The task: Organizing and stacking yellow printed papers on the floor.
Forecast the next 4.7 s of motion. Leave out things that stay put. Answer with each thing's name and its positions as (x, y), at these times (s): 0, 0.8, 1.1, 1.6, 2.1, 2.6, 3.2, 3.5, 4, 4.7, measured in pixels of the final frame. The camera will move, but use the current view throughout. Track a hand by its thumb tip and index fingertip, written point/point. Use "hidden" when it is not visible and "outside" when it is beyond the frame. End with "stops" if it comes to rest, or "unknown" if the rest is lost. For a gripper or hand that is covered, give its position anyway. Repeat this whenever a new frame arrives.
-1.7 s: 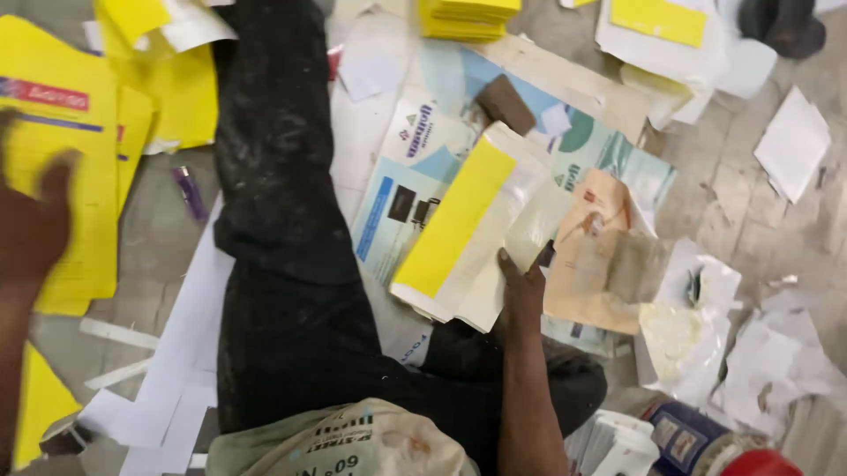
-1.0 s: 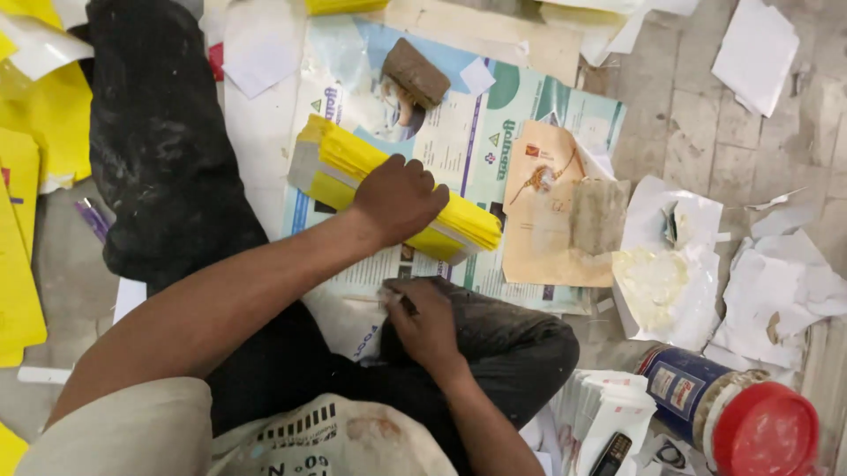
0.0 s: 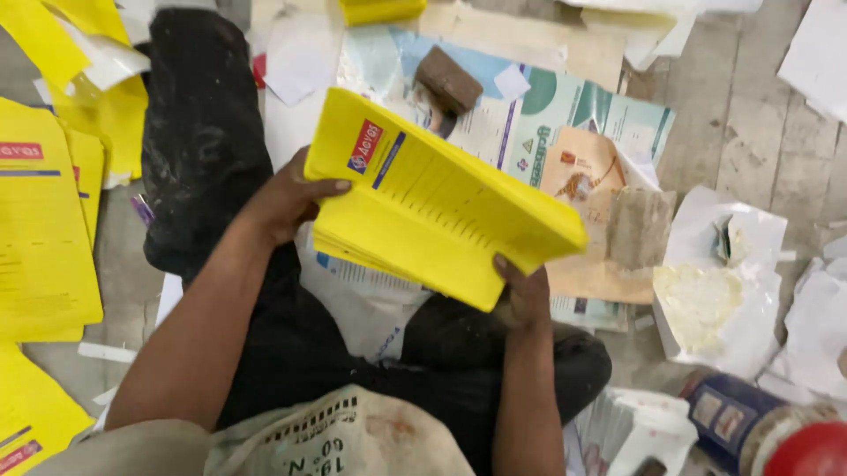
stack of yellow printed papers with white backs: (439, 201) (440, 179) (434, 183) (452, 137) (441, 214) (468, 163) (430, 242) (422, 236) (405, 224) (434, 207)
left hand: (350, 180)/(335, 137) (359, 193)/(360, 161) (354, 190)/(361, 163) (368, 181)/(373, 146) (383, 185)/(378, 173) (381, 189)/(386, 161) (356, 234)/(359, 147) (427, 243)/(453, 202) (420, 233)/(437, 213) (422, 235)/(429, 235)
right hand: (491, 250)/(498, 224) (503, 241)/(511, 223) (525, 242)/(523, 230) (507, 232)/(516, 215) (497, 225)/(493, 214) (506, 237)/(516, 216) (507, 271)/(505, 252) (493, 267)/(494, 248) (472, 272)/(470, 261) (499, 251)/(483, 237)

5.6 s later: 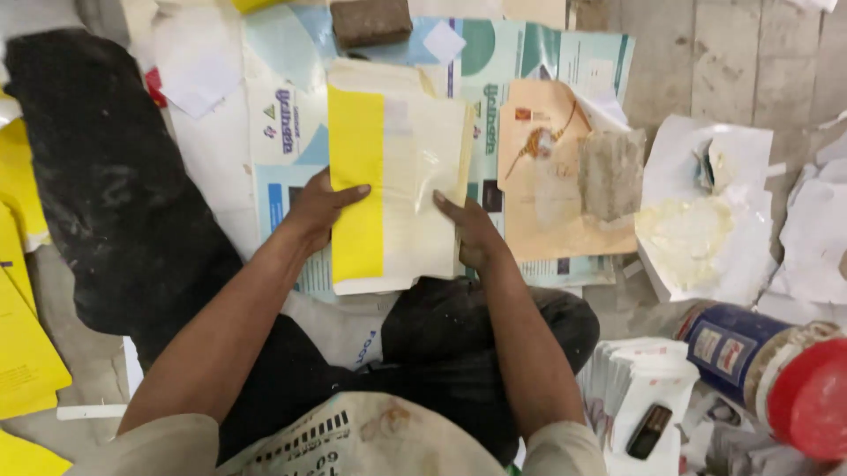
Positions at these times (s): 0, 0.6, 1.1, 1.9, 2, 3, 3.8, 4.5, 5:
stack of yellow printed papers with white backs: (396, 178) (419, 180) (436, 163) (430, 174) (425, 180) (418, 177) (417, 169) (418, 172) (410, 170)
left hand: (366, 186)/(367, 169) (383, 205)/(370, 171) (445, 226)/(469, 216) (426, 241)/(459, 230) (435, 226)/(460, 218) (409, 224)/(446, 223) (395, 222)/(444, 219) (381, 242)/(443, 221) (379, 245)/(441, 221)
right hand: (433, 199)/(428, 197) (462, 201)/(466, 197) (479, 235)/(482, 232) (465, 245)/(470, 247) (477, 242)/(483, 236) (531, 226)/(509, 223) (492, 229)/(486, 234) (511, 231)/(496, 229) (485, 230)/(481, 236)

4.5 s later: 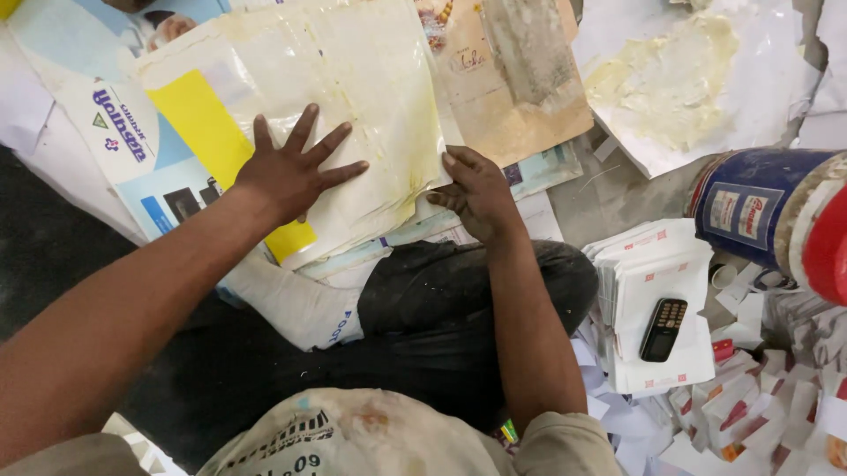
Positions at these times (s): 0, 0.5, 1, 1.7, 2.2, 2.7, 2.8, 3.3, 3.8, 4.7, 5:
stack of yellow printed papers with white backs: (304, 119) (302, 119) (298, 120) (296, 117) (298, 119) (295, 137) (299, 133) (291, 130) (302, 131) (306, 127) (306, 122)
left hand: (298, 217)/(364, 169) (298, 221)/(364, 169) (298, 222)/(364, 166) (299, 223)/(362, 159) (261, 192)/(229, 137) (229, 197)/(190, 185) (230, 189)/(206, 186) (205, 157)/(166, 126) (245, 181)/(238, 178) (238, 197)/(211, 189) (249, 193)/(246, 191)
right hand: (450, 155)/(435, 157) (428, 161)/(431, 168) (455, 147)/(437, 161) (428, 169)/(437, 162) (315, 236)/(307, 198) (312, 249)/(304, 210) (312, 253)/(305, 210) (320, 252)/(313, 207) (321, 251)/(313, 201) stops

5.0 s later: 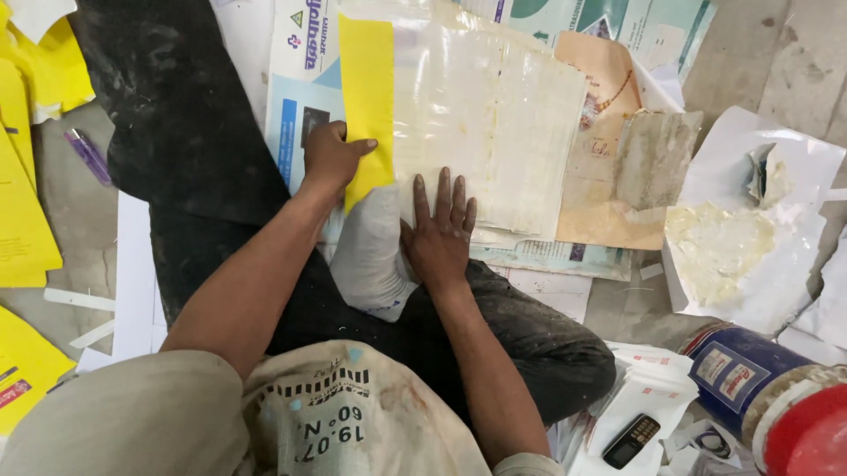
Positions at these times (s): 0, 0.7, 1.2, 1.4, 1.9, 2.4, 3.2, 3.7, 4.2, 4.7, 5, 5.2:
left hand: (372, 143)/(367, 140) (373, 146)/(364, 134) (389, 164)/(370, 115) (391, 161)/(378, 117) (376, 139)/(373, 125) (373, 153)/(361, 136) (369, 153)/(358, 144) (372, 144)/(358, 129) (375, 152)/(367, 149) (375, 145)/(371, 134) (373, 147)/(367, 138) (374, 156)/(368, 146)

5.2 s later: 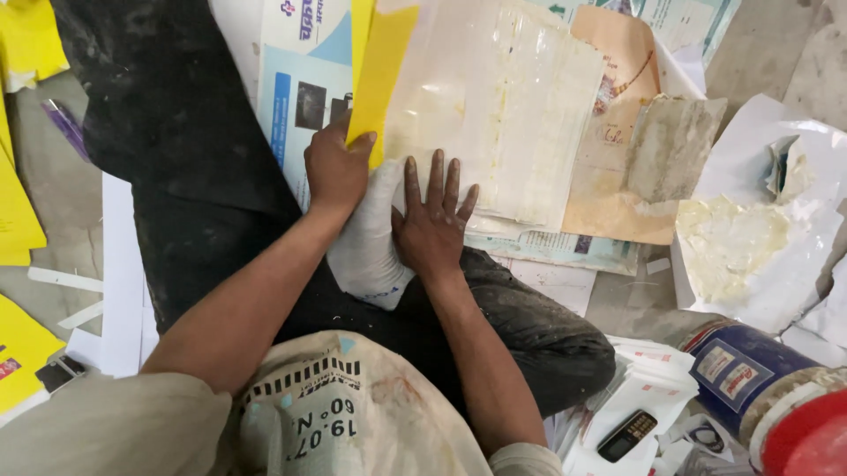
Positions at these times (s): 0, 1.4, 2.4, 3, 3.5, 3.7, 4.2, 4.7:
stack of yellow printed papers with white backs: (470, 108) (459, 106) (453, 107) (458, 104) (460, 103) (472, 107) (470, 113) (460, 104)
left hand: (370, 135)/(364, 123) (366, 124)/(347, 106) (366, 131)/(364, 116) (369, 131)/(362, 119) (369, 139)/(358, 126) (368, 142)/(351, 114) (398, 185)/(437, 156) (376, 118)/(364, 100)
right hand: (390, 209)/(410, 160) (392, 207)/(410, 159) (404, 200)/(420, 162) (403, 198)/(419, 160) (403, 200)/(418, 162) (403, 200)/(418, 161) (408, 201)/(417, 183) (406, 201)/(422, 163)

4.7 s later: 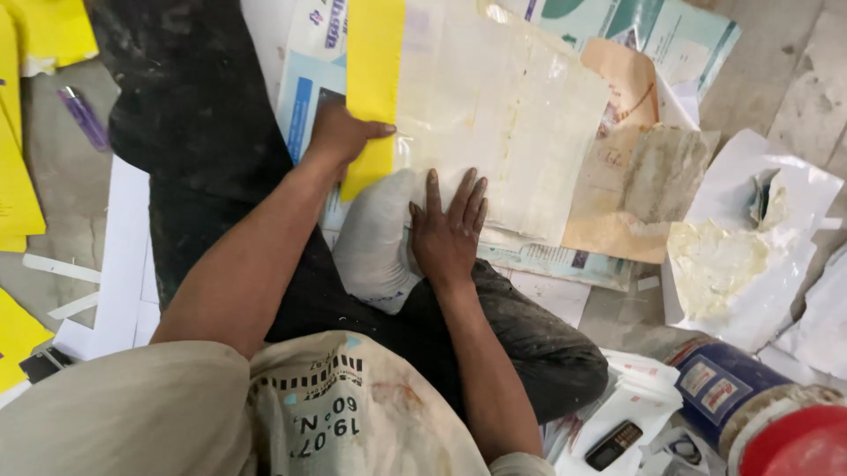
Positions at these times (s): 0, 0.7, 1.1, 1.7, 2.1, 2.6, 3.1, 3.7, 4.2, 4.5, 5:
stack of yellow printed papers with white backs: (474, 122) (491, 123) (472, 122) (484, 126) (468, 129) (472, 123) (473, 126) (495, 138) (478, 131) (476, 107) (487, 115)
grey-beige glue spreader pad: (667, 175) (667, 175) (667, 175) (667, 175) (667, 175) (667, 175) (720, 185) (789, 321) (697, 265) (578, 157) (634, 163)
left hand: (394, 129)/(382, 112) (391, 137)/(380, 118) (388, 128)/(382, 117) (392, 139)/(385, 129) (389, 136)/(381, 122) (387, 126)/(369, 94) (486, 197)/(521, 168) (496, 194)/(528, 174) (469, 173)/(500, 124) (472, 151)/(515, 68) (473, 133)/(496, 35)
right hand: (416, 210)/(434, 174) (414, 208)/(434, 172) (414, 207)/(434, 173) (413, 208)/(433, 173) (413, 209)/(432, 174) (417, 209)/(436, 173) (637, 192)/(702, 188) (782, 323)/(816, 322) (669, 262)/(717, 254) (560, 187)/(577, 156) (601, 176)/(628, 145)

